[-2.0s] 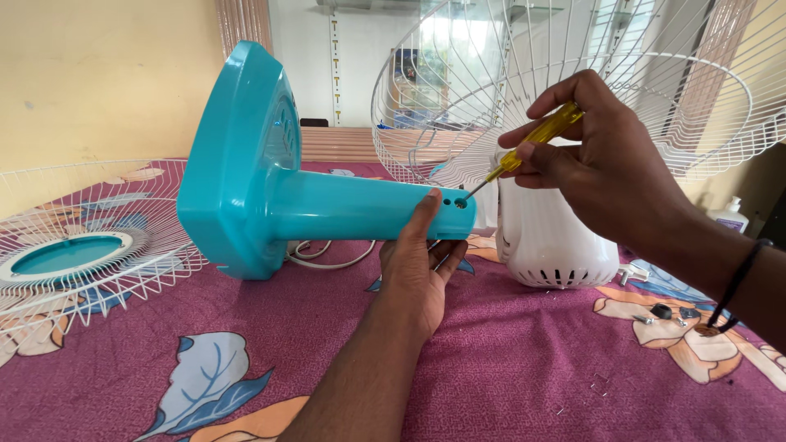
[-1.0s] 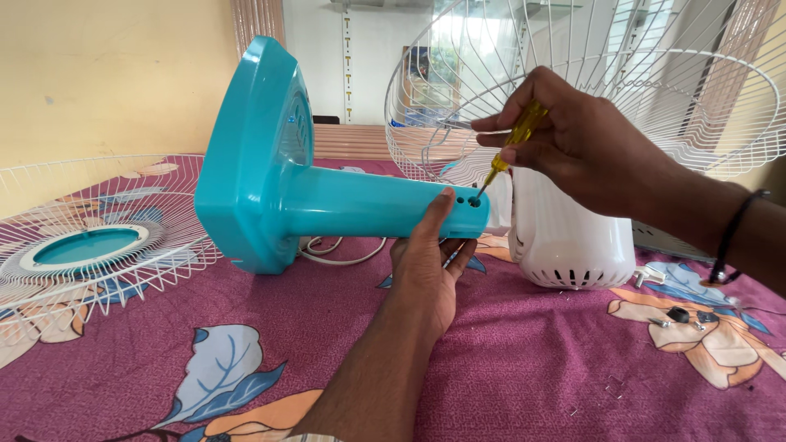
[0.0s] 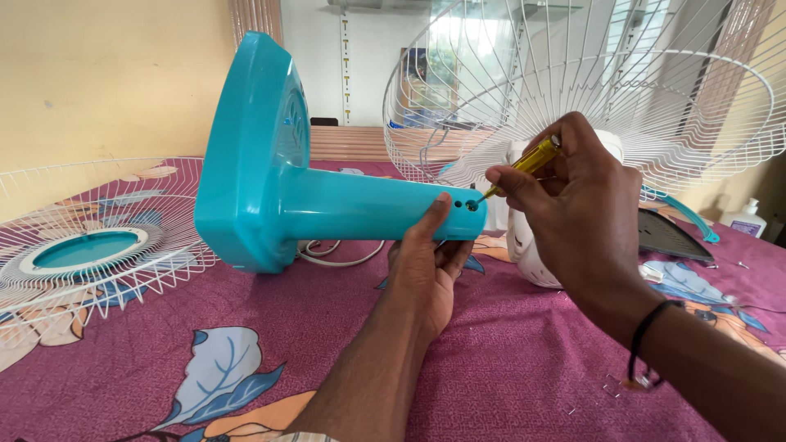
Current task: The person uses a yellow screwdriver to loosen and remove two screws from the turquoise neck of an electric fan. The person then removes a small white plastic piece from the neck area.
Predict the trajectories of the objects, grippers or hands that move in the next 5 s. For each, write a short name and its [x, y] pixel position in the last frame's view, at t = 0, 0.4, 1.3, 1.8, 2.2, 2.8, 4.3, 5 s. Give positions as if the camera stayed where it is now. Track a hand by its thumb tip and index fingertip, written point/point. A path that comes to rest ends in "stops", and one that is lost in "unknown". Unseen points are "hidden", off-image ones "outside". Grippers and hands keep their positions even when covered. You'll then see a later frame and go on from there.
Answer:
yellow screwdriver: [524, 166] [554, 177] [541, 159] [519, 159] [524, 165] [553, 181] [534, 154] [518, 152]
right hand: [493, 170]/[530, 165] [528, 167]/[565, 172] [533, 164]/[540, 148] [503, 170]/[517, 153] [494, 172]/[535, 165] [536, 166]/[555, 163] [529, 166]/[536, 133] [504, 163]/[513, 139]

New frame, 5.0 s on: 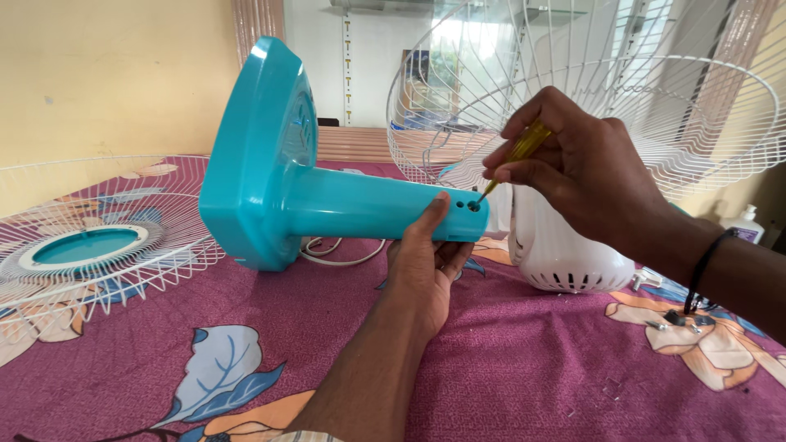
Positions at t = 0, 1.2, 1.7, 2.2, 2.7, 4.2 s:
yellow screwdriver: [518, 152] [525, 161] [543, 150] [542, 152] [532, 155] [515, 157]
right hand: [505, 162]/[514, 139] [484, 155]/[538, 145] [533, 160]/[544, 129] [531, 163]/[543, 138] [518, 168]/[530, 139] [504, 173]/[516, 149]

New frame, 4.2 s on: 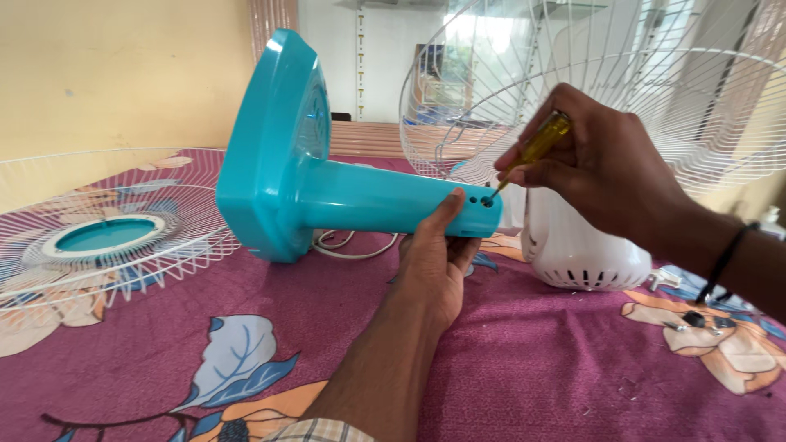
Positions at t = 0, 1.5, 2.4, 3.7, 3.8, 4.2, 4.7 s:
yellow screwdriver: [533, 150] [545, 140] [548, 143] [533, 146] [529, 149] [539, 150] [542, 161]
left hand: [459, 194]/[455, 200] [459, 192]/[458, 200] [447, 183]/[439, 200] [443, 186]/[438, 202] stops
right hand: [521, 166]/[534, 142] [523, 151]/[552, 129] [546, 159]/[551, 124] [522, 156]/[534, 130] [524, 162]/[535, 134] [520, 163]/[545, 135] [506, 169]/[551, 146]

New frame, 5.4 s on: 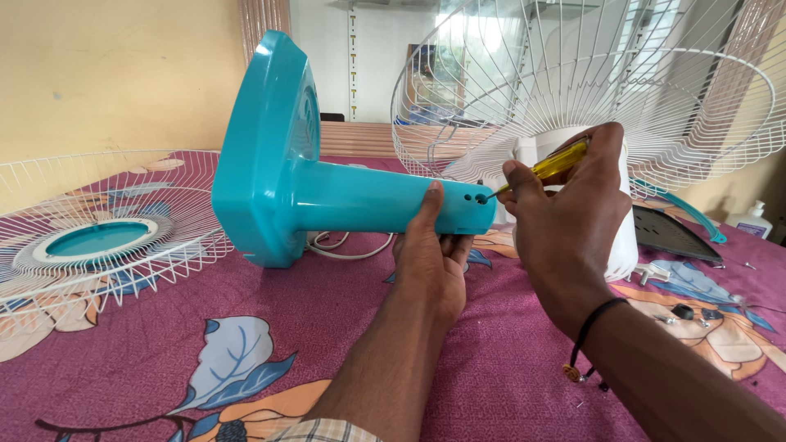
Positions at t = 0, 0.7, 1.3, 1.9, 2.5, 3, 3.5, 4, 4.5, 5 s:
yellow screwdriver: [545, 168] [625, 189] [711, 233] [727, 260] [723, 276] [720, 289] [730, 307] stops
white plastic knob with metal bolt: [652, 271] [652, 271] [652, 271] [652, 271] hidden hidden hidden hidden hidden [694, 220]
left hand: [435, 189]/[433, 197] [461, 200]/[440, 214] [528, 252]/[526, 266] [542, 280]/[526, 279] outside [672, 260]/[663, 245] [683, 258]/[670, 244] [674, 247]/[663, 222] [679, 254]/[663, 242] [695, 227]/[703, 200]
right hand: [510, 165]/[565, 150] [633, 170]/[649, 175] [741, 224]/[728, 228] [733, 276]/[747, 274] [749, 275]/[754, 270] [725, 299]/[739, 299] [702, 256]/[714, 257] [650, 268]/[658, 253] [656, 278]/[666, 274] [666, 251]/[665, 236]

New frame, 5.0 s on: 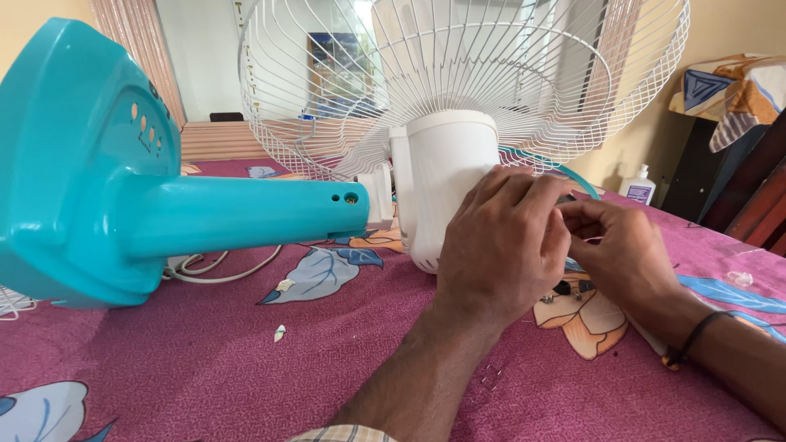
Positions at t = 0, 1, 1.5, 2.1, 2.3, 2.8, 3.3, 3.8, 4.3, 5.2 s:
turquoise and white table fan: [282, 211] [292, 228] [302, 220] [288, 219] stops
white plastic knob with metal bolt: [567, 204] [496, 196] [457, 196] [404, 204] [404, 204] [388, 190] [363, 194] [347, 200] [335, 205] [346, 199]
left hand: [557, 214]/[562, 186] [383, 270]/[387, 280] [309, 210]/[322, 222] [290, 202]/[325, 211] [287, 200]/[323, 211] [281, 200]/[324, 212] [285, 200]/[324, 212] [288, 199]/[329, 208] stops
right hand: [553, 235]/[553, 219] [488, 210]/[489, 197] [449, 212]/[455, 211] [401, 222]/[415, 204] [400, 221]/[414, 202] [385, 204]/[395, 192] [359, 206]/[372, 188] [346, 217]/[356, 194] [307, 207]/[331, 203] [328, 209]/[383, 186]

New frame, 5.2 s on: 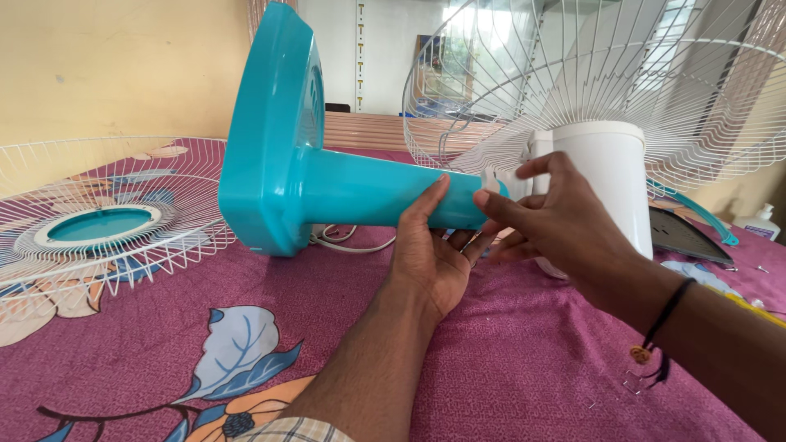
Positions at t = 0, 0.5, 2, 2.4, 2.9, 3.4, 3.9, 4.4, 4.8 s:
white plastic knob with metal bolt: [490, 183] [495, 186] [498, 190] [493, 195] [497, 192] [496, 205] [499, 196] stops
left hand: [440, 180]/[457, 189] [451, 184]/[457, 189] [439, 178]/[450, 202] stops
right hand: [478, 190]/[520, 176] [514, 196]/[498, 173] [514, 198]/[516, 186] [505, 207]/[520, 188] [498, 188]/[511, 192] [501, 206]/[479, 200] [497, 187]/[506, 163] [518, 191]/[524, 169] [500, 200]/[503, 184]

